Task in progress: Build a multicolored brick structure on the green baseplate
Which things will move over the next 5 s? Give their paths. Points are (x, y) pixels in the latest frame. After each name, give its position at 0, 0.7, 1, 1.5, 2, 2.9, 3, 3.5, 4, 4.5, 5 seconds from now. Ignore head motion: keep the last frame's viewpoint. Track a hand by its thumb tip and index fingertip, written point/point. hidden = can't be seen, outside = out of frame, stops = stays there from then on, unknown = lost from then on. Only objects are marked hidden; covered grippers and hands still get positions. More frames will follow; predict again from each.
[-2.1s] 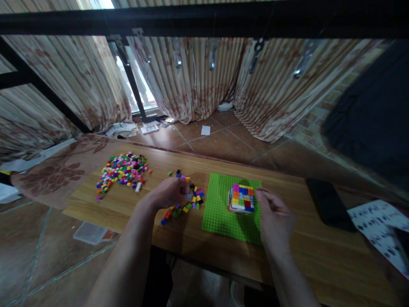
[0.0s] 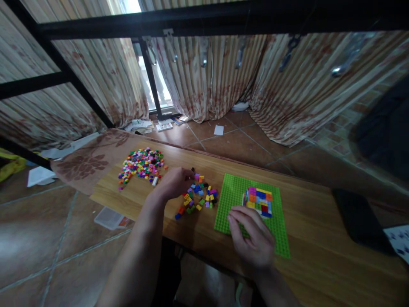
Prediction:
light blue brick: hidden (201, 194) (201, 194) (212, 196) (227, 198) (260, 209) (260, 210) (270, 200) (259, 198) stops
left hand: (192, 182)/(195, 183) (191, 186)/(189, 186) (193, 187)/(192, 187) (193, 189)/(193, 186) (230, 202)/(230, 203) (261, 204)/(247, 215) (263, 205)/(246, 215) (255, 195)/(243, 205) (251, 191)/(250, 195) stops
right hand: (234, 219)/(229, 215) (216, 220)/(211, 220) (218, 220)/(211, 220) (221, 218)/(213, 219) (242, 211)/(239, 200) (255, 212)/(258, 202) (256, 212)/(256, 203) (271, 204)/(269, 199) (264, 202)/(263, 197) (264, 203)/(263, 199) (267, 200)/(263, 201)

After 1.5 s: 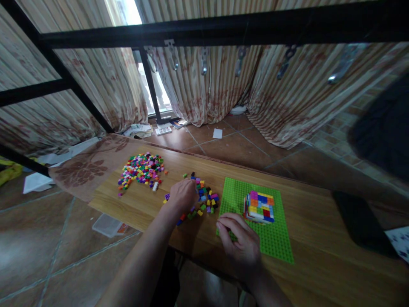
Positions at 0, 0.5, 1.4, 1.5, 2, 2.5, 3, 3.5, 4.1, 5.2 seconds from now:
light blue brick: (213, 200) (229, 203) (263, 214) (263, 215) (272, 204) (261, 202) stops
left hand: (194, 194)/(194, 191) (233, 208)/(232, 208) (263, 209)/(250, 220) (266, 210)/(249, 221) (257, 199)/(245, 210) (253, 196)/(251, 200) (253, 198)/(252, 201) stops
right hand: (223, 224)/(215, 225) (245, 216)/(242, 205) (258, 217)/(261, 207) (258, 217)/(259, 208) (273, 208)/(271, 203) (266, 206)/(265, 201) (266, 207)/(265, 203) (269, 204)/(265, 205) (270, 199)/(267, 204) (273, 205)/(268, 204)

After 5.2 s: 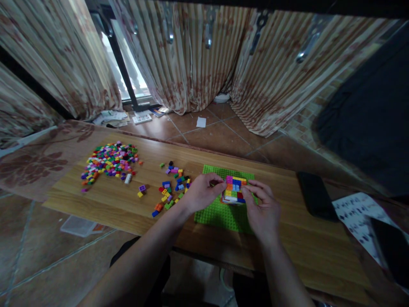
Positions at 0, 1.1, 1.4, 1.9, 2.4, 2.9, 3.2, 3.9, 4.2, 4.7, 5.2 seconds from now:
dark blue brick: hidden hidden hidden hidden hidden hidden hidden hidden hidden (180, 182) (213, 185)
left hand: (225, 185)/(226, 189) (227, 186)/(227, 190) (223, 184)/(224, 187) (183, 166)/(184, 166) (156, 176)/(164, 174) (161, 187)/(167, 185) (170, 185)/(171, 185) (170, 176)/(174, 178) (168, 188)/(175, 187) (178, 186)/(180, 185) (212, 188)/(214, 187)
right hand: (245, 189)/(241, 189) (238, 185)/(239, 188) (244, 185)/(242, 189) (264, 182)/(260, 187) (260, 184)/(258, 187) (256, 185)/(254, 188) (254, 185)/(253, 188) (249, 186)/(246, 192) (248, 187)/(245, 192) (247, 191)/(243, 193) (269, 185)/(259, 192)

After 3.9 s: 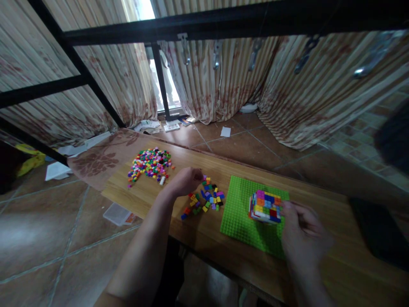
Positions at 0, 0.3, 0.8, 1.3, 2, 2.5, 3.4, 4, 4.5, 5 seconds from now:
dark blue brick: hidden hidden (209, 188) (244, 197) (272, 206) (286, 206) (280, 204) (272, 200) stops
left hand: (200, 182)/(203, 184) (197, 193)/(203, 193) (207, 192)/(209, 192) (244, 199)/(246, 199) (275, 206)/(272, 211) (264, 198)/(267, 197) (265, 196)/(259, 188) (266, 197)/(261, 190) (267, 197)/(262, 192) (223, 181)/(224, 184)
right hand: (287, 204)/(282, 209) (286, 204)/(281, 209) (285, 209)/(279, 210) (314, 206)/(300, 213) (273, 213)/(270, 205) (292, 210)/(288, 204) (282, 207)/(283, 198) (279, 199)/(279, 196) (279, 199)/(279, 196) (308, 201)/(301, 202)

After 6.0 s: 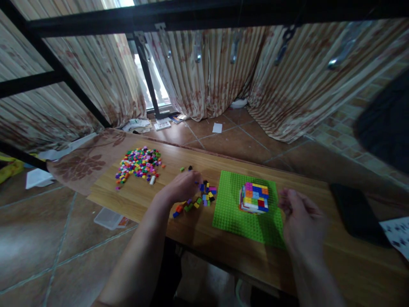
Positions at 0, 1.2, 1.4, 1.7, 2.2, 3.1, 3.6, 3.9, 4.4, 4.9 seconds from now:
dark blue brick: hidden (277, 197) (268, 198) (264, 196) stops
left hand: (198, 187)/(202, 188) (214, 191)/(217, 193) (202, 189)/(203, 191) (198, 192)/(201, 191) (210, 184)/(209, 185) (250, 198)/(259, 195) (250, 199)/(260, 196) (253, 203)/(264, 197) (255, 204)/(261, 198) (237, 183)/(244, 177)
right hand: (290, 191)/(286, 193) (279, 201)/(275, 196) (274, 201)/(267, 196) (268, 201)/(263, 195) (270, 200)/(267, 197) (273, 194)/(267, 200) (269, 195)/(266, 200) (269, 193)/(266, 199) (268, 193)/(265, 197) (298, 191)/(284, 196)

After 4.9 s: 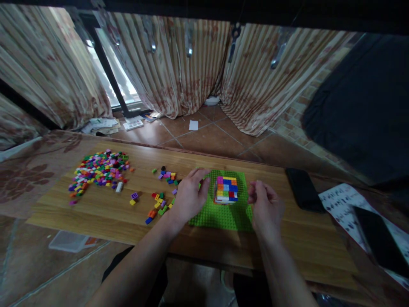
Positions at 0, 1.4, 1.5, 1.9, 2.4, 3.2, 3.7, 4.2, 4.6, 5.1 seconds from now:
magenta brick: (188, 189) (188, 189) (188, 189) (188, 189) (188, 189) (200, 191) (200, 206) (205, 205) (209, 204) (215, 195)
small blue brick: hidden hidden hidden hidden hidden (204, 193) hidden hidden hidden (218, 201)
left hand: (208, 179)/(215, 173) (171, 187)/(177, 187) (178, 187)/(179, 189) (173, 189)/(177, 184) unknown
right hand: (259, 180)/(250, 186) (204, 213)/(200, 214) (203, 213)/(199, 214) (202, 212)/(198, 214) (202, 212)/(199, 215) (203, 203)/(203, 203) (206, 205)/(200, 209) (212, 206)/(209, 208) (212, 209)/(210, 201) (215, 205)/(215, 194)

